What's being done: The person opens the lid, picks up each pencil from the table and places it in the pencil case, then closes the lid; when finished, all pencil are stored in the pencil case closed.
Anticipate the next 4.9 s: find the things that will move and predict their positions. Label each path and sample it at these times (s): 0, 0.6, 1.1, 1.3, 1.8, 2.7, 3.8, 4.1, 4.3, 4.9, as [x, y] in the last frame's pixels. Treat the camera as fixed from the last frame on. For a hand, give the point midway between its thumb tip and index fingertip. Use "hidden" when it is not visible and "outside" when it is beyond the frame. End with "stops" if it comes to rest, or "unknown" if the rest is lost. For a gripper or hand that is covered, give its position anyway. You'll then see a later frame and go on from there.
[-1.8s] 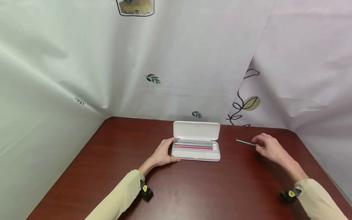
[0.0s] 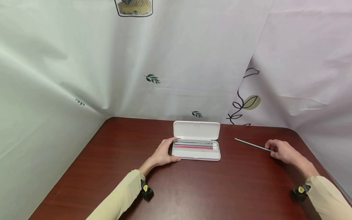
green pencil: [255, 145] [248, 143] [239, 142] [236, 142] [226, 143] [205, 144] [196, 144] stops
right hand: [270, 153] [264, 150] [256, 149] [252, 149] [241, 148] [221, 147] [209, 148] [208, 148] [207, 148] [211, 143]

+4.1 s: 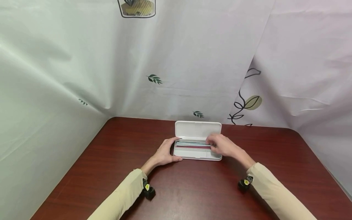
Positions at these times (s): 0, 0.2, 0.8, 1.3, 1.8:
right hand: [209, 147] [208, 148] [213, 142] [222, 124] [216, 124]

